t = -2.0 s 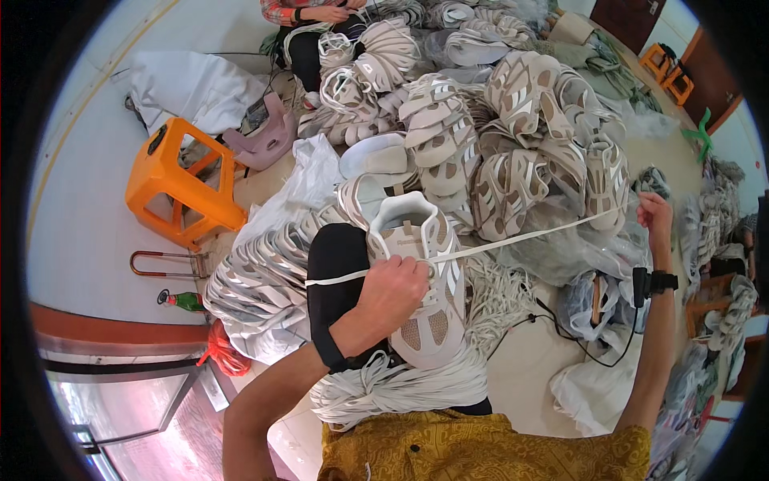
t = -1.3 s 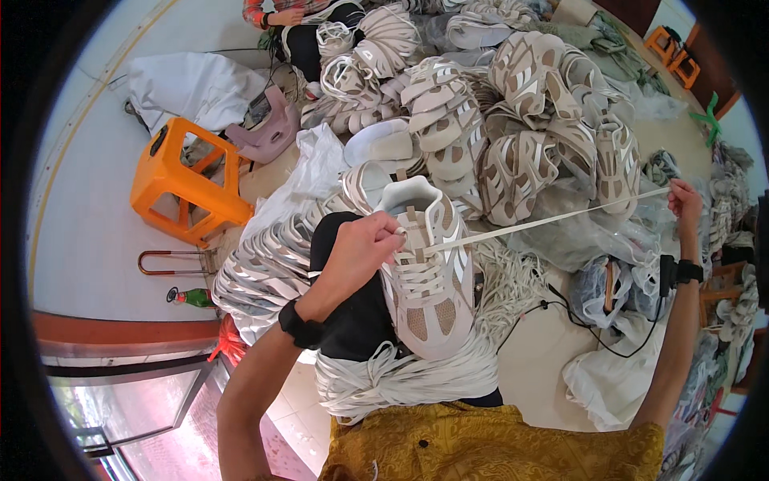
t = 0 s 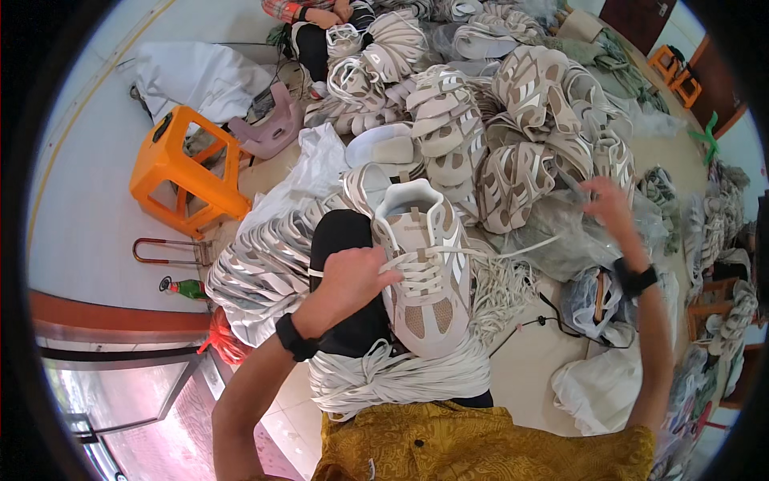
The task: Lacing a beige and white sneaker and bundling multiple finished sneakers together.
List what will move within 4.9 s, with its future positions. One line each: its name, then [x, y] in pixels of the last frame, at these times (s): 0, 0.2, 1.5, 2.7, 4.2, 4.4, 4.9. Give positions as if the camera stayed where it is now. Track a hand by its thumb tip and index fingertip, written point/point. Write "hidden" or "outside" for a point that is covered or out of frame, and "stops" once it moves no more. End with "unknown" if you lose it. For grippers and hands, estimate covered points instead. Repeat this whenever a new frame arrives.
white shoelace: [423, 257] [422, 260] [422, 257] [423, 262] [412, 270] [412, 274] [417, 282]
left hand: [394, 273]/[379, 265] [385, 270]/[372, 268] [295, 257]/[294, 254] [254, 230]/[262, 216] [387, 264]/[379, 262] [388, 263]/[381, 262] [420, 248]/[421, 247]
right hand: [589, 208]/[584, 189] [481, 240]/[462, 219] [476, 244]/[483, 244] [618, 177]/[614, 161] [451, 251]/[448, 248] [439, 267]/[440, 262] [442, 260]/[447, 261]

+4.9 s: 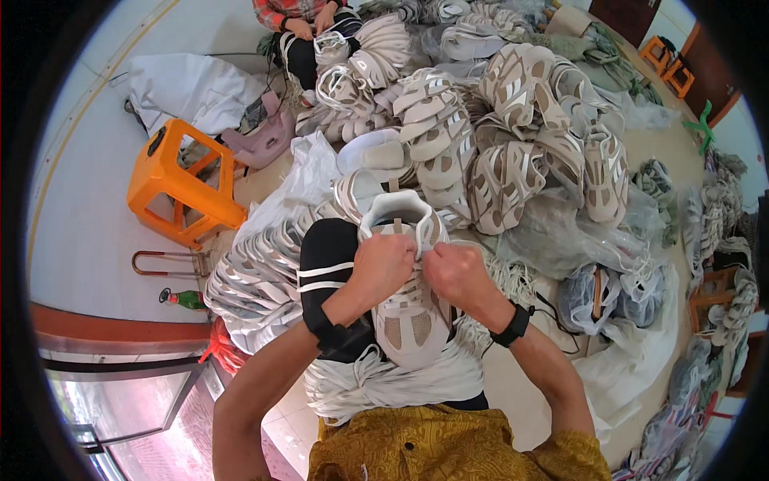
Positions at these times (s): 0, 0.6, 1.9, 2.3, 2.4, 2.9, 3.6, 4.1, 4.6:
white shoelace: [406, 286] [409, 285] [392, 259] [392, 257] [395, 258] [407, 260] [416, 260] [400, 261] [401, 266]
left hand: [408, 253]/[410, 252] [413, 252]/[415, 251] [162, 206]/[166, 194] [149, 241]/[152, 236] [151, 240]/[153, 240] [345, 263]/[347, 250] [247, 241]/[257, 231] [139, 276]/[138, 271] [369, 252]/[367, 242]
right hand: [431, 264]/[435, 265] [431, 262]/[437, 259] [620, 149]/[608, 150] [647, 153]/[637, 152] [658, 158]/[649, 157] [647, 161]/[639, 161] [669, 157]/[661, 153] [663, 172]/[658, 168] [412, 245]/[411, 240]

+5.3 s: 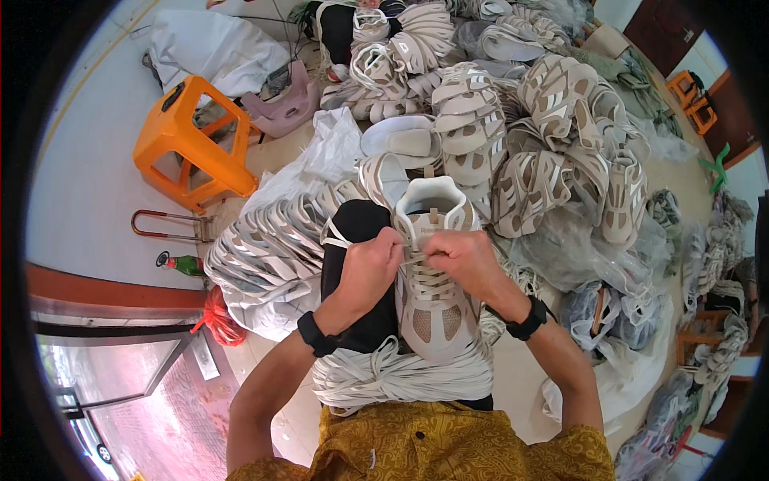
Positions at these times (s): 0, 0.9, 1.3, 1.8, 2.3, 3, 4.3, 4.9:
beige and white sneaker upper: [436, 274] [432, 276] [434, 280] [433, 279] [450, 308] [450, 308] [430, 276] [442, 272]
white shoelace: [427, 271] [426, 267] [430, 277] [426, 276] [439, 243] [429, 250] [425, 271] [434, 260]
left hand: [398, 248]/[395, 243] [400, 248]/[397, 252] [433, 241]/[427, 239] [435, 244]/[430, 241] [438, 235]/[444, 242] [210, 201]/[216, 192] [394, 244]/[394, 238] [408, 249]/[408, 239]
right hand: [430, 261]/[431, 252] [455, 256]/[457, 249] [449, 253]/[450, 248] [457, 250]/[457, 240] [430, 276]/[429, 253] [625, 198]/[616, 193] [430, 270]/[431, 264] [467, 242]/[463, 233]

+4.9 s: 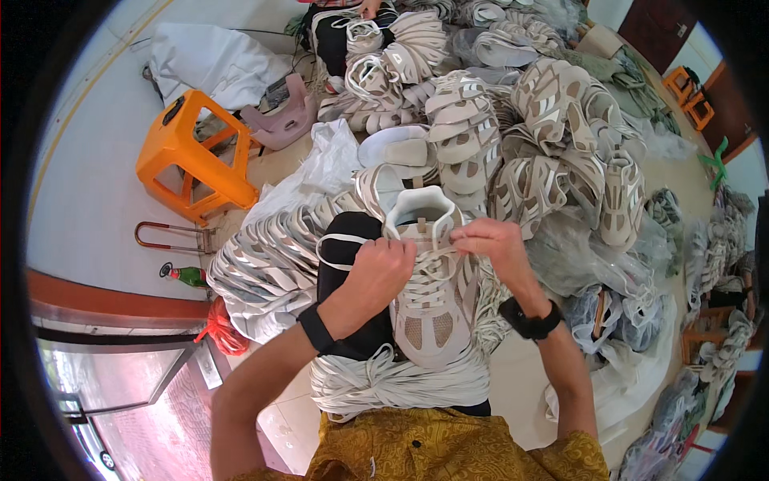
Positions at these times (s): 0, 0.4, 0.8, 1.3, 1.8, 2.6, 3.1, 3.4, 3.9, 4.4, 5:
beige and white sneaker upper: [428, 281] [438, 285] [442, 282] [437, 284] [446, 287] [465, 253] [562, 218] [569, 220] [519, 214] [498, 231] [424, 195]
white shoelace: [427, 269] [420, 273] [422, 266] [417, 278] [414, 277] [454, 256] [561, 218] [567, 223] [506, 226] [475, 233] hidden
laced beige and white sneaker upper: [379, 190] [379, 190] [379, 190] [379, 190] [379, 190] [379, 190] [383, 215] [393, 216] [418, 211] [424, 212] [408, 181]
left hand: [401, 259]/[401, 249] [397, 252]/[390, 249] [446, 152]/[444, 166] [423, 243]/[423, 243] [408, 250]/[403, 262] [357, 166]/[358, 168] [363, 185]/[349, 194] [371, 180]/[361, 188] [417, 191]/[412, 194] [424, 197]/[415, 202] [395, 165]/[391, 158]
right hand: [458, 251]/[453, 242] [452, 249]/[453, 244] [456, 242]/[461, 244] [447, 248]/[451, 248] [443, 253]/[437, 224] [504, 245]/[492, 222] [602, 214]/[589, 203] [600, 215]/[597, 203] [543, 234]/[541, 214] [511, 256]/[510, 244] [440, 198]/[433, 187]

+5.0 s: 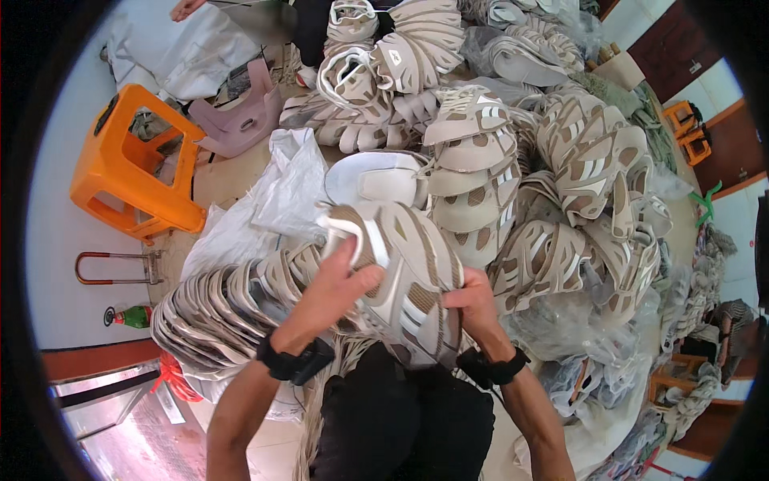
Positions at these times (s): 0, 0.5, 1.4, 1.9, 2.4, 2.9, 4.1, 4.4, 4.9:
beige and white sneaker upper: [427, 331] [466, 181] [476, 196] [465, 196] [455, 212] [472, 186] [414, 153] stops
laced beige and white sneaker upper: [394, 262] [451, 90] [482, 128] [467, 124] [455, 155] [462, 136] [391, 133] stops
nested bunch of laced beige sneaker uppers: [376, 257] [376, 257] [376, 257] [376, 257] [376, 257] [376, 257] [340, 293] [321, 295] [329, 292]
left hand: [382, 264]/[373, 233] [324, 96]/[310, 79] [444, 111]/[442, 130] [430, 104]/[418, 105] [446, 104]/[433, 111] [411, 142]/[398, 141] [337, 243]/[327, 241] [261, 284]/[262, 276] [293, 351]/[294, 328]
right hand: [440, 302]/[429, 276] [513, 78]/[503, 54] [525, 124]/[520, 110] [505, 120]/[499, 107] [494, 135]/[493, 125] [498, 123]/[499, 109] [336, 314]/[325, 303] [338, 298]/[337, 295] [364, 297]/[350, 289]

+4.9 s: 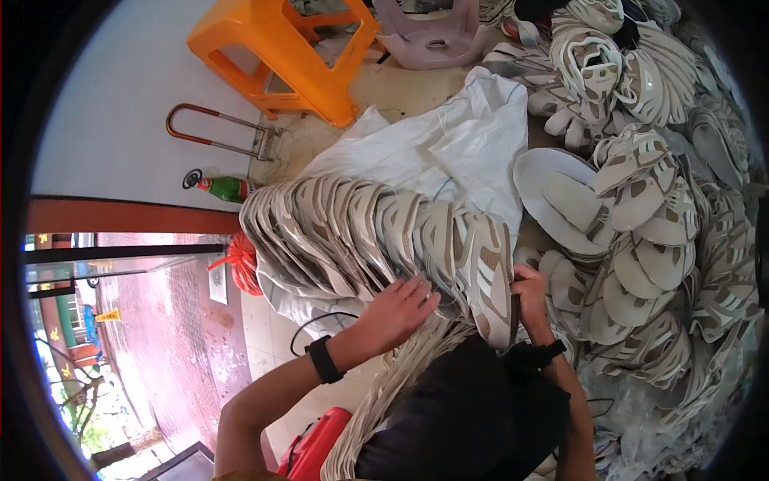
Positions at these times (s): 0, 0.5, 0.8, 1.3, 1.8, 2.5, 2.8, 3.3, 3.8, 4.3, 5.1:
nested bunch of laced beige sneaker uppers: [483, 271] [479, 274] [485, 274] [488, 276] [482, 273] [475, 269] [479, 262] [559, 292] [689, 323] [754, 314] [668, 133]
left hand: [418, 315]/[434, 294] [435, 286]/[432, 250] [391, 257]/[361, 223] [376, 242]/[344, 211] [341, 235]/[313, 213] [365, 256]/[347, 221] [459, 272]/[471, 242] [435, 269]/[429, 250] [449, 272]/[442, 255] unknown
right hand: [508, 291]/[500, 275] [481, 290]/[476, 272] [484, 288]/[481, 275] [486, 289]/[485, 274] [484, 284]/[483, 271] [477, 275]/[478, 265] [479, 270]/[478, 262] [587, 322]/[586, 292] [722, 361]/[714, 332] unknown

